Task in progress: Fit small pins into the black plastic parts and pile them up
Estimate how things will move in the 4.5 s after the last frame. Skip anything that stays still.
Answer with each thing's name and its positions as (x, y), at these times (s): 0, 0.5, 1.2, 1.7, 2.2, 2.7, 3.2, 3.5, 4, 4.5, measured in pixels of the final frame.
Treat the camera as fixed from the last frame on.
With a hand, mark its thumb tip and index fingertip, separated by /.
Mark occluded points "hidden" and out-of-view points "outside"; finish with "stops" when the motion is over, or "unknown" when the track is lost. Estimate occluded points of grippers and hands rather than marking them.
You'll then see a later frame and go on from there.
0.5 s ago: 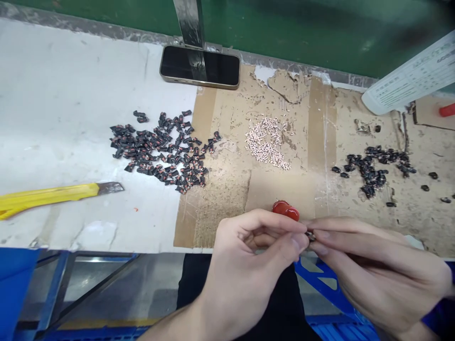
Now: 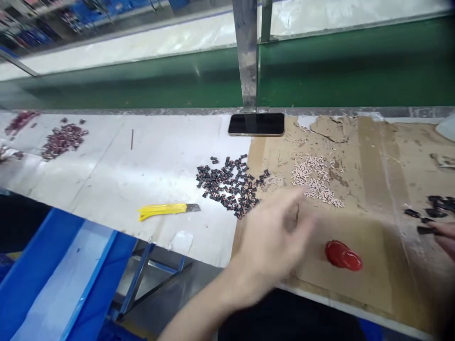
small black plastic part: hidden hidden hidden hidden hidden hidden (318, 262) (301, 250) (336, 266) (364, 280)
small metal pin: hidden hidden hidden hidden hidden hidden (377, 278) (361, 269) (391, 283) (379, 285)
left hand: (315, 213)/(309, 186) (245, 161)/(255, 162) (288, 207)/(299, 207) (377, 239)/(393, 242) (359, 234)/(375, 239) (386, 275)/(380, 285) (335, 270)/(332, 269) (308, 258)/(310, 252) (332, 269)/(343, 267) (363, 283)/(367, 279)

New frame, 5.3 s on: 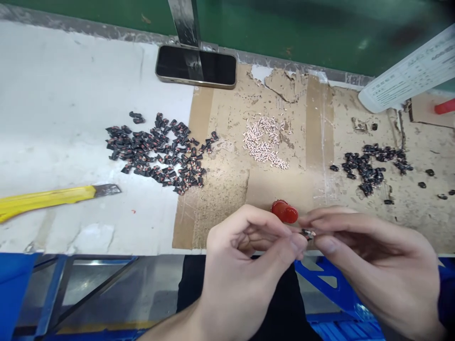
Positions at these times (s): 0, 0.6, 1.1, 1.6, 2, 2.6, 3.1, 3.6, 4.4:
small black plastic part: hidden hidden hidden hidden hidden hidden hidden (312, 261) (277, 231)
small metal pin: hidden hidden hidden hidden hidden hidden (317, 217) (317, 263) (305, 226)
left hand: (304, 234)/(291, 242) (309, 223)/(293, 200) (192, 194)/(211, 186) (196, 198)/(203, 206) (242, 183)/(254, 179) (302, 186)/(316, 180) (334, 233)/(324, 235) (331, 284)/(312, 271) (277, 239)/(278, 236)

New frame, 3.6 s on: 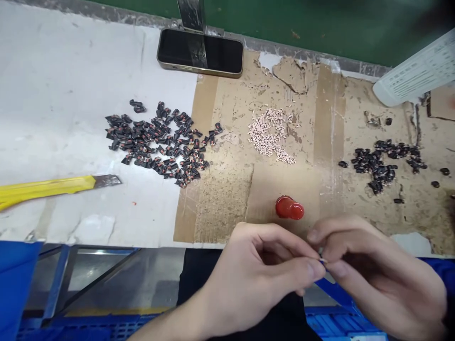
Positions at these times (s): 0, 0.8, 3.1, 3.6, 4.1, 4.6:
small black plastic part: (321, 260) (284, 228) hidden hidden hidden hidden
small metal pin: (325, 262) (312, 224) hidden hidden hidden hidden
left hand: (342, 285)/(321, 271) (283, 236)/(285, 233) (204, 118)/(209, 123) unknown
right hand: (323, 250)/(324, 259) (314, 225)/(313, 227) unknown

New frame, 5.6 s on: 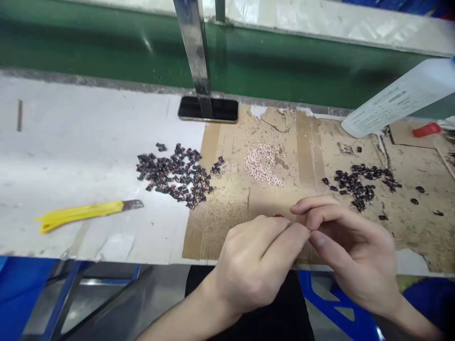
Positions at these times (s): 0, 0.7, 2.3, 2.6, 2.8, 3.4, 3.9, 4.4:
small black plastic part: hidden hidden (300, 242) (311, 240) (331, 204) hidden hidden hidden
small metal pin: hidden (290, 234) (302, 243) (313, 240) hidden hidden hidden hidden
left hand: (293, 236)/(306, 237) (243, 233)/(251, 224) (303, 239)/(274, 249) (338, 242)/(290, 241) (268, 191)/(271, 181) (220, 157)/(231, 158) (223, 182)/(225, 183) (289, 216)/(300, 212)
right hand: (306, 229)/(308, 239) (296, 235)/(295, 236) (305, 244)/(303, 246) unknown

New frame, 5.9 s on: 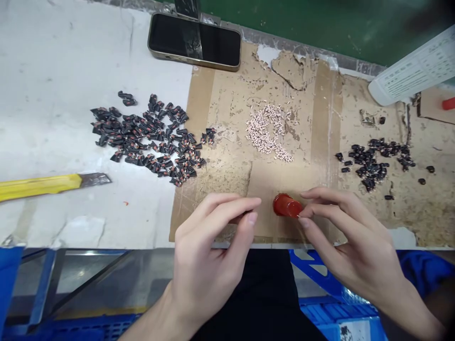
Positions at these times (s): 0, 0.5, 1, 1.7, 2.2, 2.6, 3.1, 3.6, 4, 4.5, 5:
small black plastic part: hidden (287, 221) (312, 235) (318, 241) (329, 231) (330, 231) (398, 181) stops
small metal pin: (299, 218) (318, 224) (326, 237) (325, 243) (341, 234) hidden hidden hidden hidden hidden hidden
small black plastic part: hidden hidden hidden hidden hidden hidden hidden (230, 146) (230, 152) (269, 169) (314, 189)
left hand: (243, 214)/(260, 206) (278, 223)/(295, 224) (307, 236)/(326, 236) (310, 241)/(335, 250) (353, 237)/(341, 238) (375, 236)/(313, 230) (214, 130)/(215, 136) (231, 146)/(225, 138) (233, 154)/(242, 145) (321, 179)/(337, 173) (311, 184)/(315, 198)
right hand: (307, 219)/(304, 217) (319, 224)/(321, 231) (325, 239)/(328, 246) (323, 247)/(331, 257) (325, 236)/(344, 235) (328, 238)/(343, 236) (423, 183)/(424, 179) (273, 147)/(259, 145) (275, 139)/(263, 147) (335, 167)/(320, 166) (312, 194)/(319, 186)

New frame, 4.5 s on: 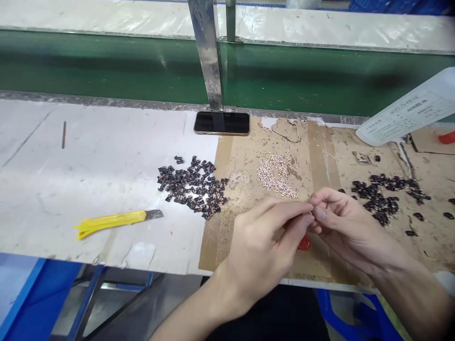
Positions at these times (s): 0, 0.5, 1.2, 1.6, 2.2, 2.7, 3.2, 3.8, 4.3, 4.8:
small black plastic part: (271, 209) (304, 224) hidden hidden (297, 252) (309, 260) (282, 248) (281, 248) (303, 261) (303, 266)
small metal pin: hidden hidden (326, 254) (311, 250) (327, 259) (327, 262) (312, 251) (310, 252) (317, 265) (311, 268)
left hand: (306, 217)/(314, 213) (302, 220)/(306, 230) (307, 256)/(310, 263) (265, 240)/(273, 236) (299, 253)/(298, 245) (318, 263)/(309, 255) (286, 246)/(279, 244) (283, 247)/(277, 246) (311, 264)/(304, 253) (310, 268)/(302, 255)
right hand: (312, 209)/(309, 207) (304, 227)/(306, 221) (325, 256)/(324, 260) (319, 252)/(313, 251) (323, 258)/(323, 263) (326, 262)/(326, 266) (318, 256)/(315, 254) (316, 257)/(312, 253) (317, 268)/(316, 269) (312, 270)/(311, 271)

